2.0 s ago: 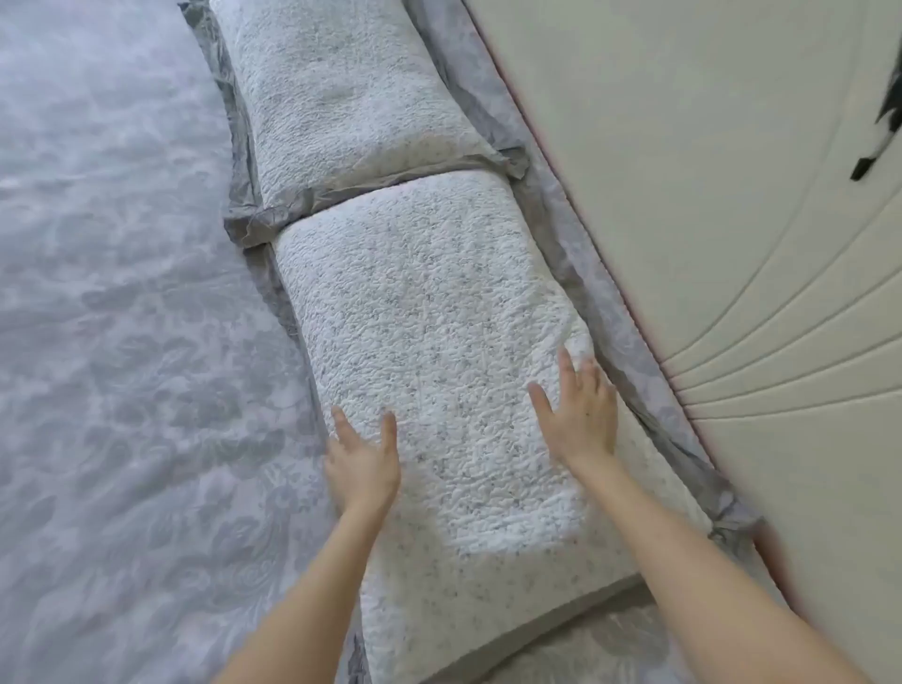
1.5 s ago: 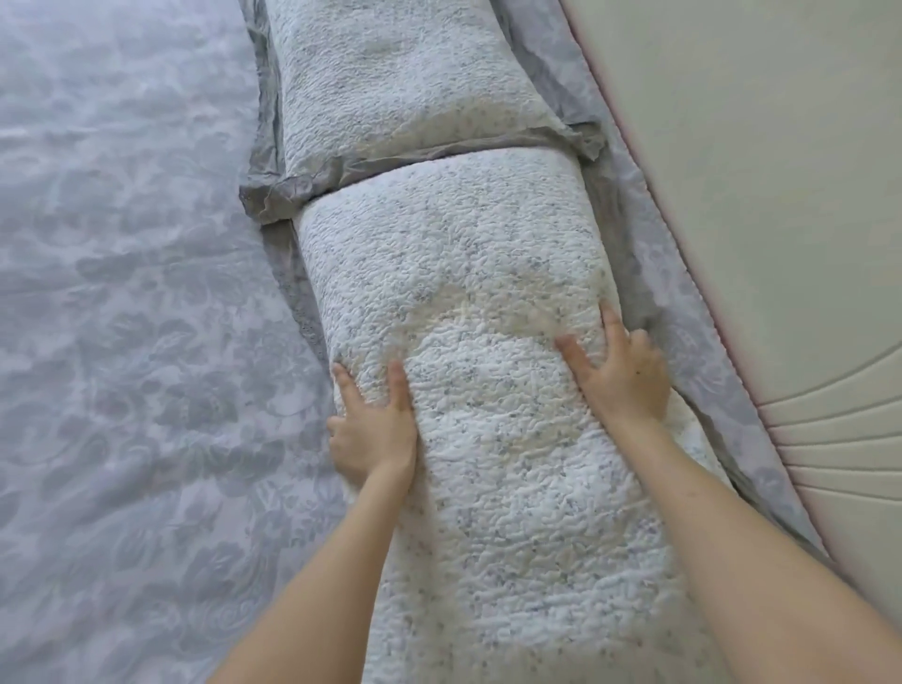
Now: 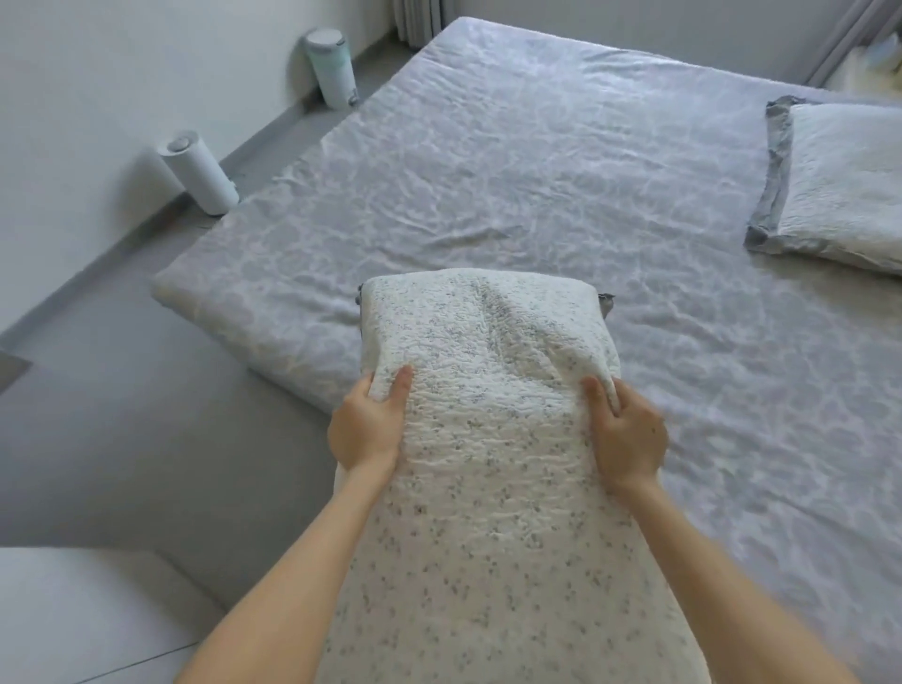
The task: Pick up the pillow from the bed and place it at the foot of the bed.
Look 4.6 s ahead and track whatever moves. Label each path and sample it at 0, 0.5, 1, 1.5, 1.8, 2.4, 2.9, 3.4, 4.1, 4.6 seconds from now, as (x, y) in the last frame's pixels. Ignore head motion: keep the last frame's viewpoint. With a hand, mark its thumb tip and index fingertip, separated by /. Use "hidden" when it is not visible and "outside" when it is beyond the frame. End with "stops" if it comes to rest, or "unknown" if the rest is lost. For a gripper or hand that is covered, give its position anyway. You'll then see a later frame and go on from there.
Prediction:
white floral pillow with grey trim: (500, 451) (349, 311) (278, 211) (282, 140) (389, 166) stops
left hand: (408, 363)/(385, 383) (274, 237)/(262, 262) (225, 143)/(219, 160) (253, 76)/(247, 83) (286, 103)/(281, 107) (436, 180)/(436, 194) (655, 296)/(645, 303) (872, 349)/(843, 349) outside/(891, 249) (839, 268)/(836, 246)
right hand: (594, 377)/(599, 416) (423, 252)/(430, 283) (340, 168)/(352, 182) (333, 111)/(355, 124) (358, 147)/(377, 149) (490, 249)/(490, 265) (742, 455)/(722, 462) outside outside (893, 367)/outside

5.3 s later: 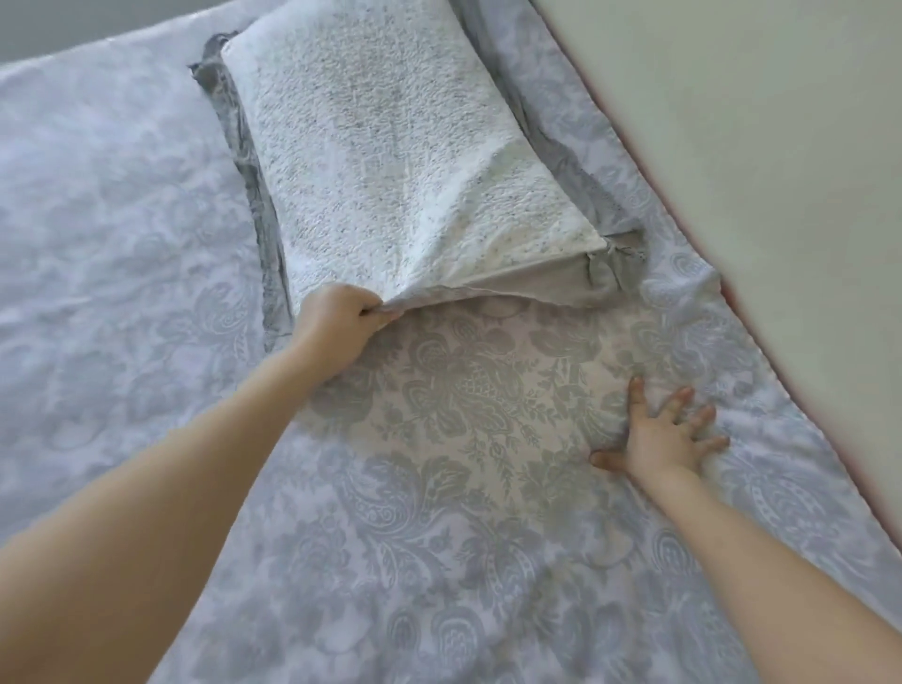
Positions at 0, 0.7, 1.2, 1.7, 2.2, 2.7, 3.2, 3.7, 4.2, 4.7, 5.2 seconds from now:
white floral pillow with grey trim: (402, 155) outside (437, 551) (442, 541) outside outside outside outside hidden hidden hidden
right hand: (581, 452)/(639, 373) outside/(584, 644) (529, 583)/(601, 522) (487, 496)/(553, 461) outside unknown

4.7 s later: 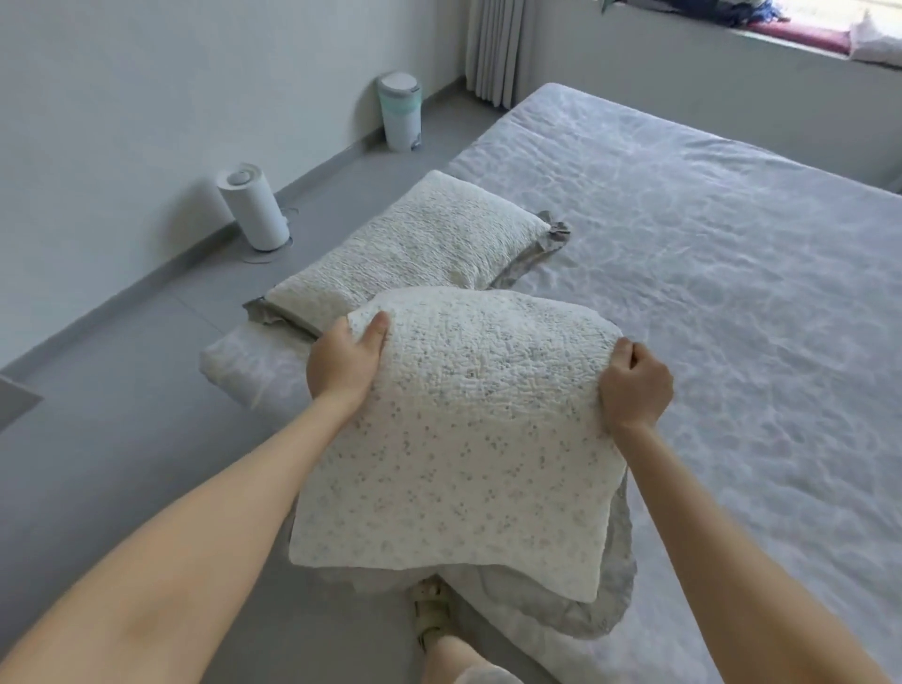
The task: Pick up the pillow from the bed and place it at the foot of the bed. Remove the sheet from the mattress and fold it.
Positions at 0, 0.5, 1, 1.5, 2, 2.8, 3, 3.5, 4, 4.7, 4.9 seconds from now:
white floral pillow with grey trim: (472, 423) (417, 278) (423, 250) stops
grey patterned bed sheet: (733, 296) (733, 296) (733, 296) (733, 296) (733, 296) (733, 296) (733, 296) outside outside outside outside
left hand: (383, 307)/(363, 339) (294, 69)/(289, 110) (400, 135)/(391, 132) (735, 404)/(732, 385) outside outside outside outside outside outside outside
right hand: (624, 341)/(615, 373) (537, 166)/(516, 189) (527, 204)/(532, 215) (822, 676)/outside outside outside outside outside outside outside outside

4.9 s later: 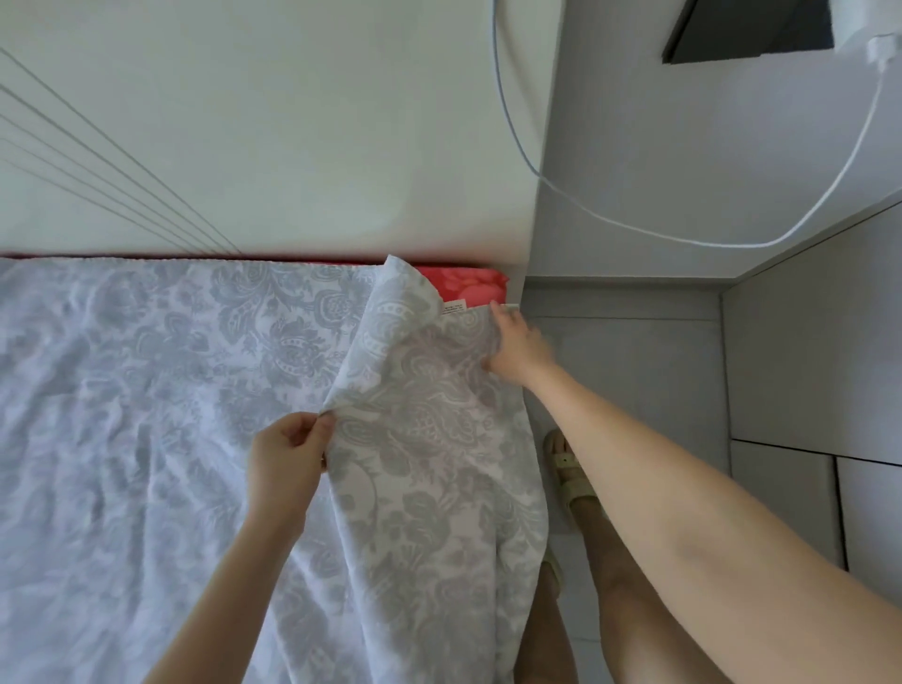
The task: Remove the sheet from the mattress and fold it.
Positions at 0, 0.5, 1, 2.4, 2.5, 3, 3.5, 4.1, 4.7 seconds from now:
grey patterned bed sheet: (247, 451) (232, 493) outside outside outside outside outside outside outside
left hand: (331, 410)/(342, 423) (357, 394)/(368, 421) (341, 443)/(336, 415) unknown
right hand: (482, 359)/(494, 302) (563, 325)/(619, 341) (394, 459)/(477, 468) unknown

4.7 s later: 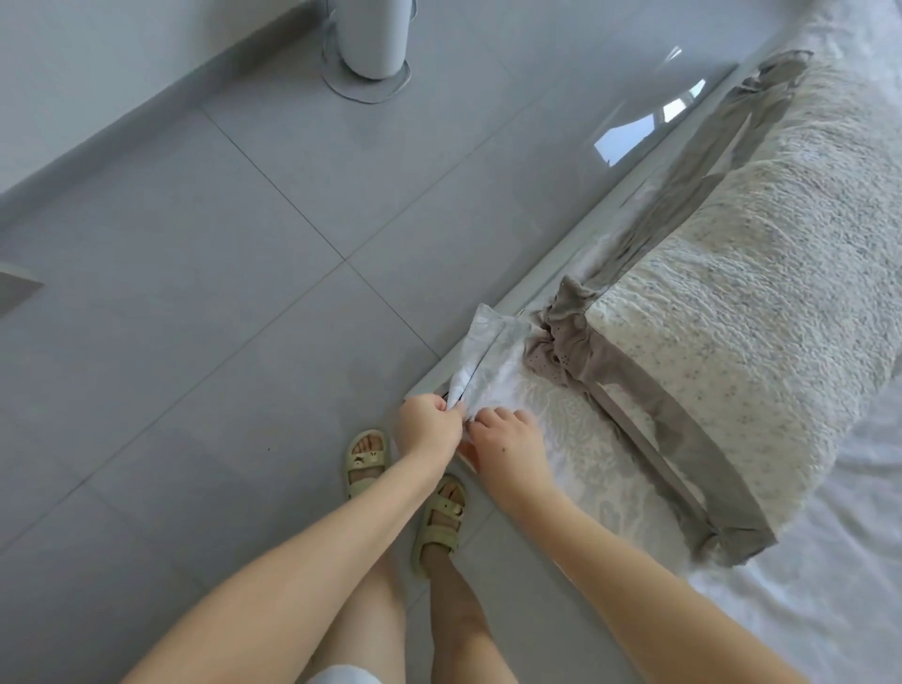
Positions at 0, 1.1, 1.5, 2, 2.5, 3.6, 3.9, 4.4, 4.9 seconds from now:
grey patterned bed sheet: (803, 592) outside outside (639, 561) (850, 631) outside stops
left hand: (456, 409)/(440, 420) (586, 396)/(562, 363) (411, 392)/(386, 402) (403, 401)/(402, 406) (599, 387)/(581, 434) outside outside outside outside
right hand: (461, 456)/(479, 455) (718, 438)/(714, 425) (536, 451)/(554, 423) (486, 452)/(516, 415) (580, 459)/(577, 470) (826, 49)/(815, 59) outside outside outside

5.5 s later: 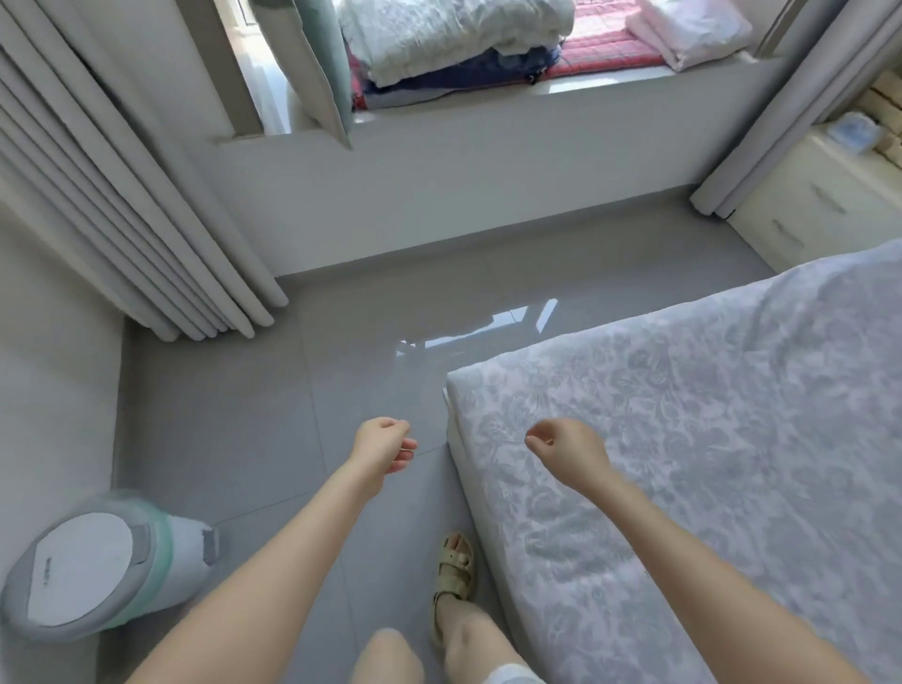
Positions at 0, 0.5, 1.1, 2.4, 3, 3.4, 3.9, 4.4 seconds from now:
grey patterned bed sheet: (733, 451) (636, 392) (624, 379) (844, 408) outside stops
left hand: (402, 426)/(408, 429) (445, 359)/(443, 363) (457, 355)/(451, 354) (551, 259)/(553, 266) (525, 98)/(523, 101) (632, 70)/(631, 72) (818, 27)/(819, 33) outside
right hand: (528, 432)/(525, 435) (478, 362)/(481, 357) (449, 347)/(466, 361) (679, 377)/(669, 384) (611, 226)/(608, 227) (693, 171)/(692, 175) (889, 129)/(876, 140) outside

